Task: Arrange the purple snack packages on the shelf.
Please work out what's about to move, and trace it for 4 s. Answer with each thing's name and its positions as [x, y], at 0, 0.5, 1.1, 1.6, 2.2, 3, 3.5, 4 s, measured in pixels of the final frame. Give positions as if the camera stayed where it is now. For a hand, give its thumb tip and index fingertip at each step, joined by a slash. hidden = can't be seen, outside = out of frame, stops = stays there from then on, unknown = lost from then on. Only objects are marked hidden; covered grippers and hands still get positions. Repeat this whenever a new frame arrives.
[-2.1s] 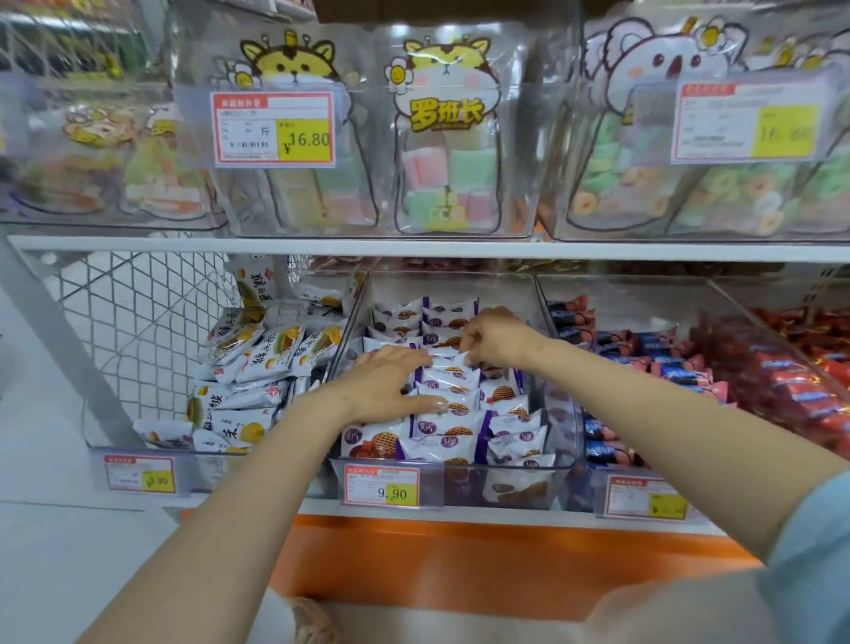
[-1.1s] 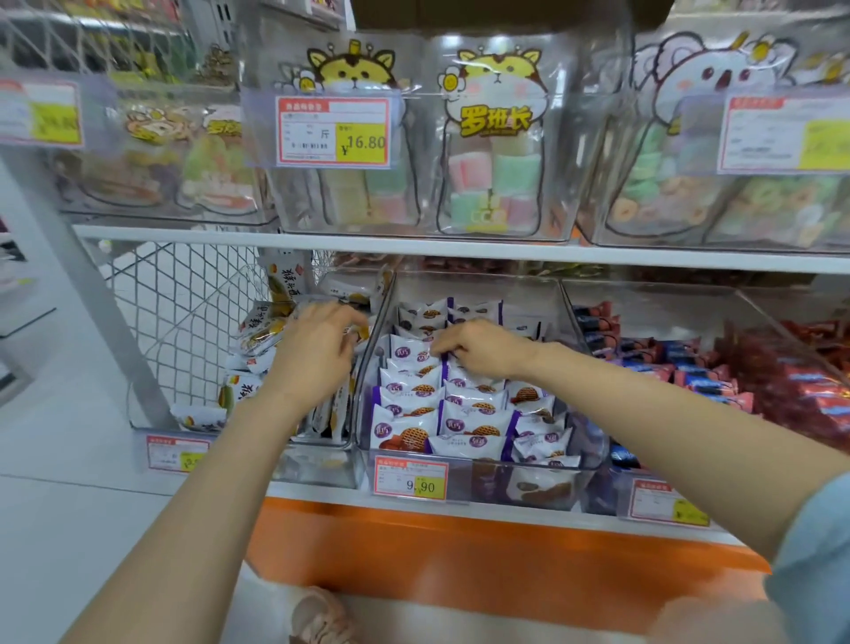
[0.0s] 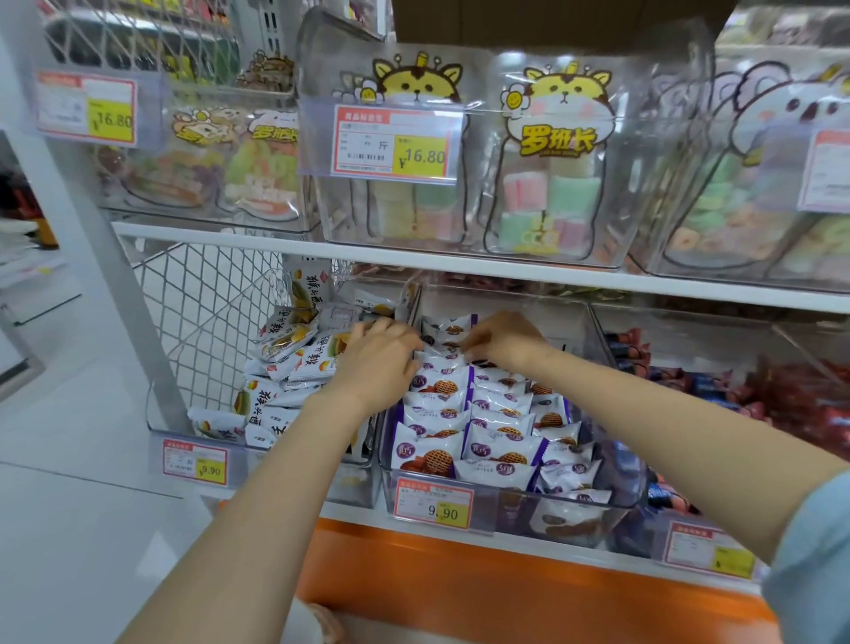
left hand: [423, 348]/[429, 332] [410, 339]/[422, 318] [422, 331]/[424, 321] [421, 321]/[419, 309] [465, 436]/[467, 390] [514, 426]/[505, 387] [515, 428]/[510, 393] [517, 427]/[511, 397]
right hand: [460, 355]/[458, 348] [450, 346]/[448, 339] [460, 347]/[463, 345] [461, 340]/[468, 342] [490, 453]/[484, 406] [573, 384]/[558, 386] [557, 415]/[574, 404] [540, 417]/[558, 406]

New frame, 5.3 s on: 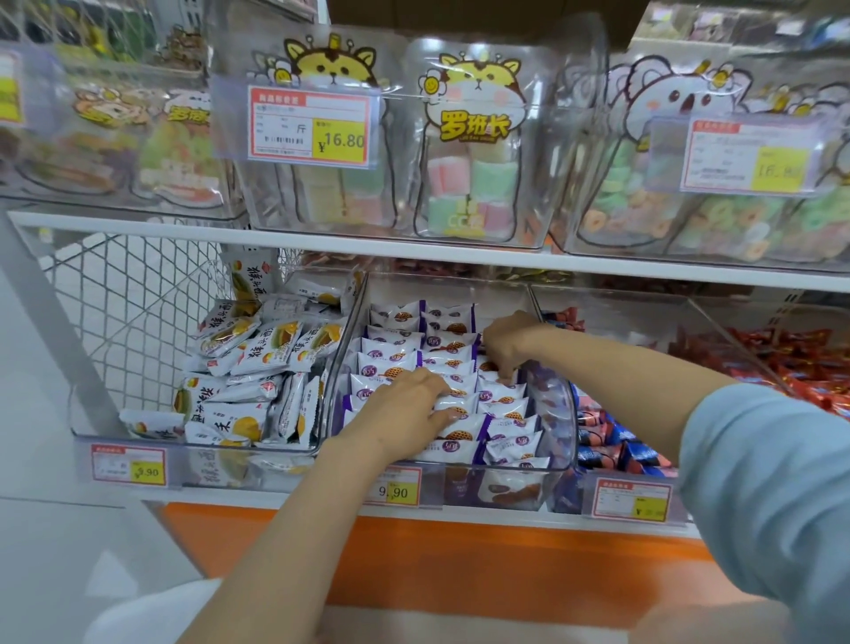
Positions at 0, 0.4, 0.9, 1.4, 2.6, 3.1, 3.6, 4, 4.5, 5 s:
left hand: [459, 407]/[450, 385] [459, 407]/[450, 385] [459, 405]/[450, 383] [459, 404]/[450, 381] [454, 406]/[449, 385] [465, 406]/[457, 379] [456, 408]/[451, 383] [437, 389]/[440, 373] [437, 400]/[443, 389] [429, 396]/[434, 387]
right hand: [501, 378]/[504, 361] [505, 342]/[502, 341] [491, 365]/[494, 343] [502, 338]/[498, 331] [490, 372]/[484, 344] [490, 380]/[495, 374] [503, 369]/[503, 360] [512, 391]/[507, 389] [492, 444]/[508, 430] [521, 455]/[507, 432]

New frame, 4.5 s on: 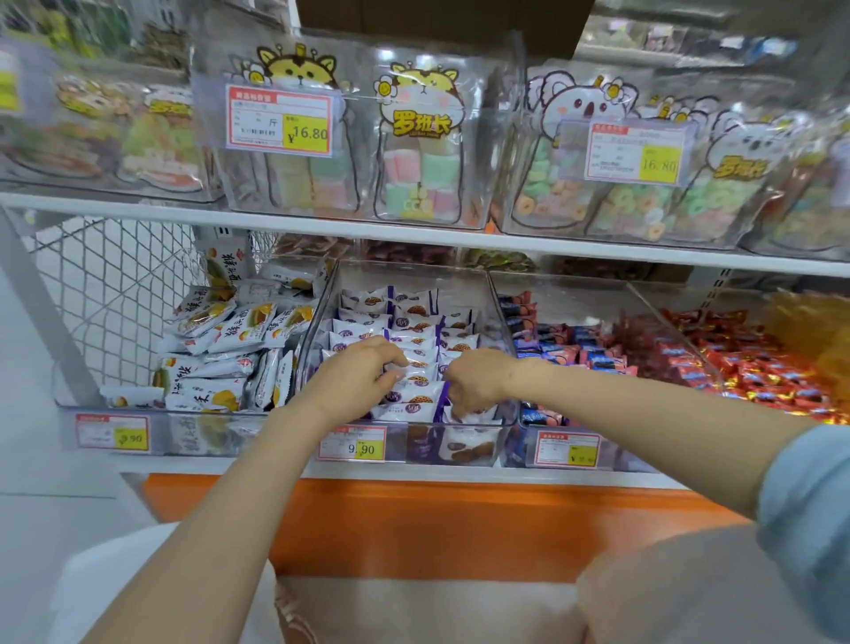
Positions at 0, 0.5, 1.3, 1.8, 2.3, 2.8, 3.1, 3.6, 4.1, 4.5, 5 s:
white and yellow snack packet: [244, 327] [244, 327] [244, 327] [244, 327] [251, 326] [258, 326] [259, 324] [262, 379] [254, 382] stops
white and yellow snack packet: hidden hidden hidden hidden hidden hidden hidden hidden [287, 282] [239, 257] [273, 278]
left hand: [400, 367]/[406, 359] [393, 364]/[398, 358] [402, 369]/[405, 361] [407, 386]/[413, 372] [257, 332]/[263, 316] [247, 341]/[237, 312] [236, 325]/[242, 314] [216, 382]/[241, 380] [101, 339]/[122, 332] [152, 345]/[167, 346] [224, 356]/[223, 335]
right hand: [452, 409]/[466, 396] [477, 418]/[465, 399] [450, 413]/[459, 421] [460, 387]/[478, 397] [369, 346]/[356, 347] [273, 347]/[261, 306] [305, 326]/[282, 292] [286, 336]/[278, 330] [179, 354]/[167, 310] [246, 259]/[242, 240] [287, 287]/[278, 277]

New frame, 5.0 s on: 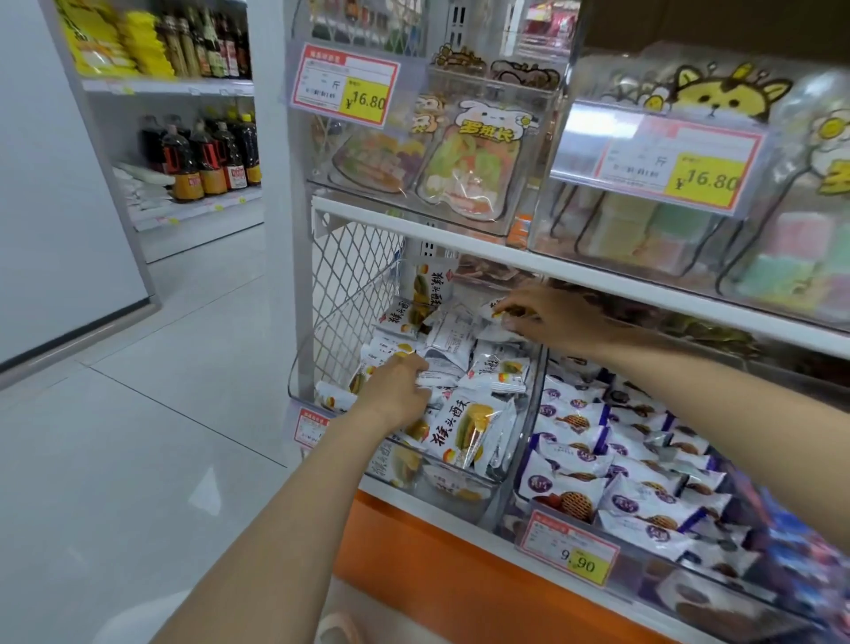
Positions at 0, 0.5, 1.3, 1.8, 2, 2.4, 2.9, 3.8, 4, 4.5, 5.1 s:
white and yellow snack packet: [401, 316] [401, 316] [401, 316] [401, 316] [401, 316] [401, 316] [386, 338] [376, 349] [377, 348] [378, 348] [386, 336]
white and yellow snack packet: [502, 316] [494, 332] [415, 332] stops
left hand: [427, 383]/[426, 358] [413, 381]/[419, 362] [412, 385]/[412, 361] [409, 379]/[409, 360] [412, 379]/[413, 358] [407, 376]/[409, 357] [386, 359]/[374, 334] [369, 347]/[371, 332] [367, 344]/[370, 330] [371, 348]/[375, 332] [381, 345]/[372, 309]
right hand: [503, 325]/[493, 311] [477, 335]/[473, 322] [421, 316]/[418, 323] [438, 335]/[442, 332] [432, 334]/[439, 326] [402, 314]/[399, 298] [391, 357]/[381, 316] [419, 310]/[416, 287] [419, 280]/[421, 249] [422, 281]/[426, 260] [419, 276]/[418, 258]

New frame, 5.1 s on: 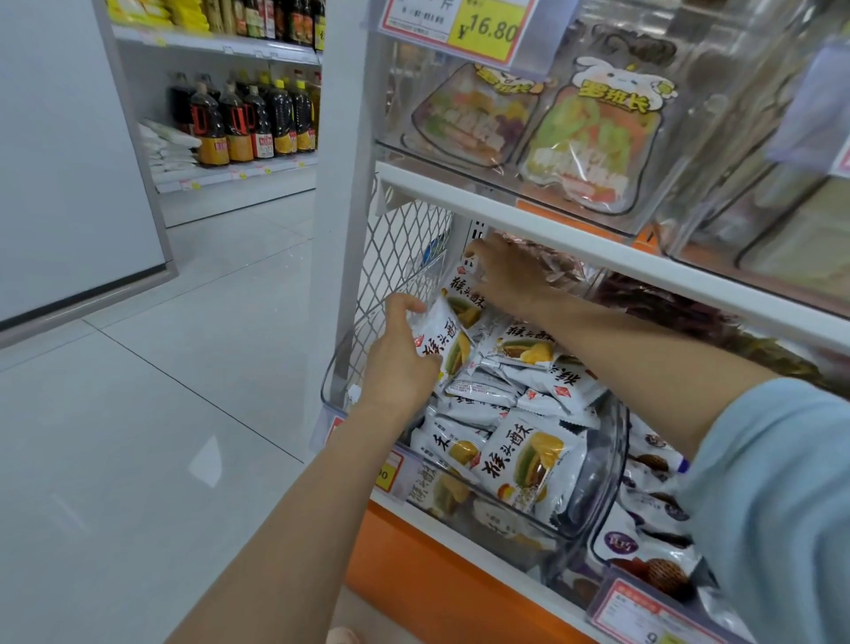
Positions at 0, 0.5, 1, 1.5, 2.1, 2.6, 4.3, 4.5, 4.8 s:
white and yellow snack packet: [442, 341] [468, 294] [465, 308] stops
white and yellow snack packet: [523, 347] [523, 347] [530, 343] [540, 330] [562, 323] [570, 329] [598, 359] stops
left hand: [430, 350]/[426, 307] [452, 274]/[456, 268] [454, 284]/[473, 269] [448, 284]/[462, 268] [403, 383]/[412, 374] [405, 413]/[438, 359] unknown
right hand: [471, 271]/[471, 251] [514, 329]/[532, 327] [523, 347]/[537, 315] [538, 323]/[550, 309] [554, 318]/[575, 297] [562, 326]/[581, 303] [588, 354]/[613, 329] stops

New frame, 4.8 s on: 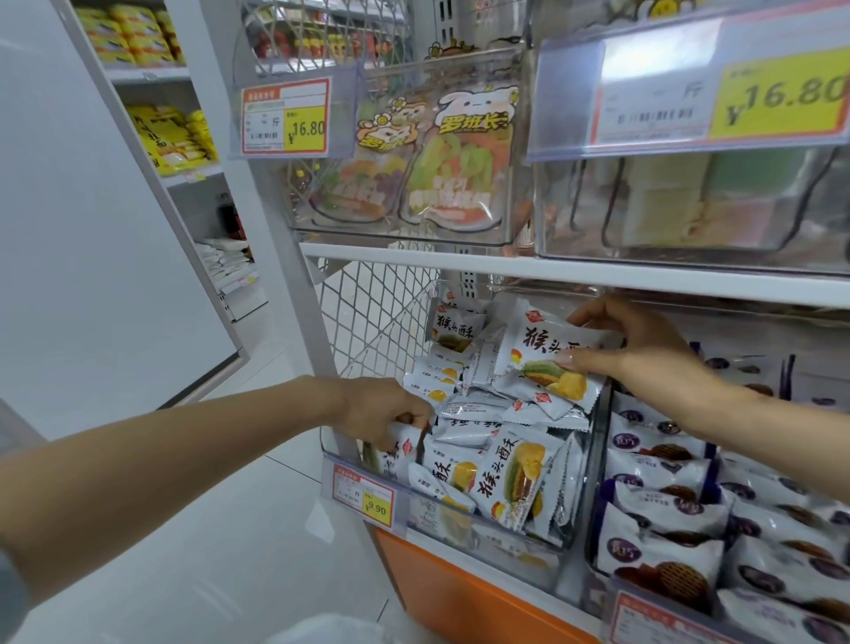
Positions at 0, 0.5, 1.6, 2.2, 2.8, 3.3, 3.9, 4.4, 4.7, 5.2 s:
white and yellow snack packet: [551, 357] [507, 354] [548, 352] [531, 363] [467, 361] [373, 419] [388, 447] [382, 454] stops
white and yellow snack packet: hidden hidden [491, 367] [491, 367] [491, 367] [491, 367] [491, 367] [491, 367] [491, 367] [515, 364]
left hand: [396, 447]/[410, 436] [409, 440]/[423, 391] [391, 436]/[410, 409] [408, 454]/[421, 409] [482, 379]/[481, 328] [382, 424]/[391, 400] [393, 448]/[391, 423] [432, 487]/[441, 473] [442, 479]/[437, 459] [489, 379]/[480, 332]
right hand: [549, 353]/[563, 322] [504, 353]/[516, 306] [526, 374]/[553, 329] [521, 392]/[531, 324] [468, 354]/[475, 314] [507, 368]/[500, 362] [518, 382]/[508, 384] [525, 381]/[509, 381] [541, 427]/[533, 364] [525, 346]/[525, 353]

